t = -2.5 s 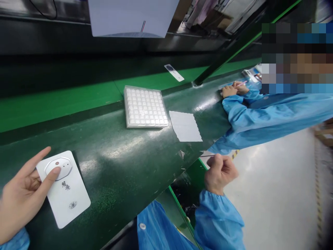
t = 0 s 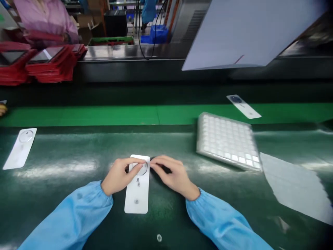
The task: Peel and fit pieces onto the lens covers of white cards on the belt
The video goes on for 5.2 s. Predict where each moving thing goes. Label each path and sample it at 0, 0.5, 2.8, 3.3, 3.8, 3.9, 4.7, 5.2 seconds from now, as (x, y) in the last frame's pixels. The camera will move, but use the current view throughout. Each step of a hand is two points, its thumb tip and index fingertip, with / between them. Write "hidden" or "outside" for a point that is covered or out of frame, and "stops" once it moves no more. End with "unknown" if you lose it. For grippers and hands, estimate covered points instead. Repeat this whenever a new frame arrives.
white card with round lens cover: (138, 185) (140, 181) (143, 178) (137, 174) (142, 184) (145, 187) (138, 187) (138, 190)
right hand: (152, 164)/(150, 165) outside/(161, 244) (140, 169)/(142, 171) (138, 167)/(141, 162) (147, 167)/(147, 166) (149, 166)/(147, 167) (148, 169)/(147, 171) (151, 170)/(146, 170)

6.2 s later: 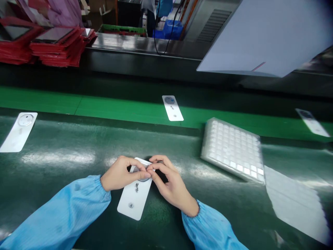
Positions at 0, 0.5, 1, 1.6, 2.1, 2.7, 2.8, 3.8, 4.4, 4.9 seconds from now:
white card with round lens cover: (135, 190) (136, 188) (141, 184) (144, 184) (144, 173) (135, 167) (138, 165) stops
white card with round lens cover: (172, 108) (172, 108) (172, 108) (172, 108) (172, 108) (172, 108) (172, 108) hidden (155, 130) (160, 129)
left hand: (150, 175)/(147, 178) (147, 173)/(144, 175) (140, 168)/(147, 167) (141, 166)/(145, 161) (152, 158)/(157, 133) (149, 150)/(139, 130) (142, 148)/(134, 130) unknown
right hand: (150, 171)/(147, 172) (149, 172)/(145, 169) (147, 172)/(145, 164) (145, 170)/(142, 169) (164, 153)/(149, 152) (168, 153)/(163, 152) (180, 152)/(175, 151) unknown

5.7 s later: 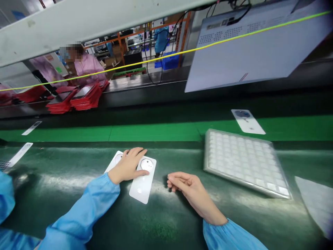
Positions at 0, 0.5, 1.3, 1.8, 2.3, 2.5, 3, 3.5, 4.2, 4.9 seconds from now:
white card with round lens cover: (143, 181) (151, 193) (158, 202) (160, 204) (158, 199) (158, 200) (157, 198) (156, 199) (155, 196) (152, 195)
left hand: (146, 172)/(147, 154) (158, 180)/(156, 173) (158, 189)/(161, 191) (159, 188)/(161, 192) (159, 190)/(162, 192) (160, 192)/(162, 193) (158, 190)/(155, 167) (159, 192)/(160, 173) (158, 190)/(159, 171) (159, 192)/(160, 174)
right hand: (168, 177)/(166, 178) (168, 179)/(168, 184) (162, 189)/(160, 191) (163, 192)/(156, 188) (163, 188)/(160, 191) (162, 187)/(161, 192) (163, 185)/(165, 193) stops

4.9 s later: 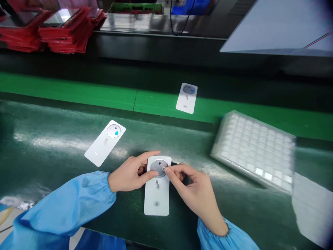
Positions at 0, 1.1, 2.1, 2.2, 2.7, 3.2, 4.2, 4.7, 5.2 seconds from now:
white card with round lens cover: (158, 186) (158, 185) (105, 49) (105, 49) (105, 49) (105, 49) (105, 49) (105, 49) hidden
white card with round lens cover: (187, 98) (187, 98) (187, 98) (187, 98) (158, 78) (172, 156) (160, 186) (160, 181) (163, 177)
right hand: (167, 170)/(166, 175) (166, 170)/(167, 160) (162, 159)/(155, 161) (161, 159)/(155, 162) (164, 160)/(158, 162) (185, 157)/(179, 152) (168, 163)/(161, 163) (233, 192)/(223, 200) outside

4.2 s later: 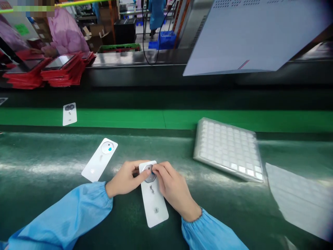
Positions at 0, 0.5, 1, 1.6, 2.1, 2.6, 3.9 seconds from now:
white card with round lens cover: (153, 194) (155, 190) (160, 185) (163, 188) (157, 189) (155, 189) (150, 189)
left hand: (153, 173)/(157, 167) (152, 168)/(152, 160) (150, 164)/(145, 159) (156, 168)/(148, 160) (152, 170)/(151, 160) (152, 170)/(153, 162) (149, 168)/(147, 153)
right hand: (157, 170)/(152, 171) (207, 186)/(203, 196) outside outside (222, 149)/(219, 148) (218, 146)/(215, 147) (201, 147)/(200, 151)

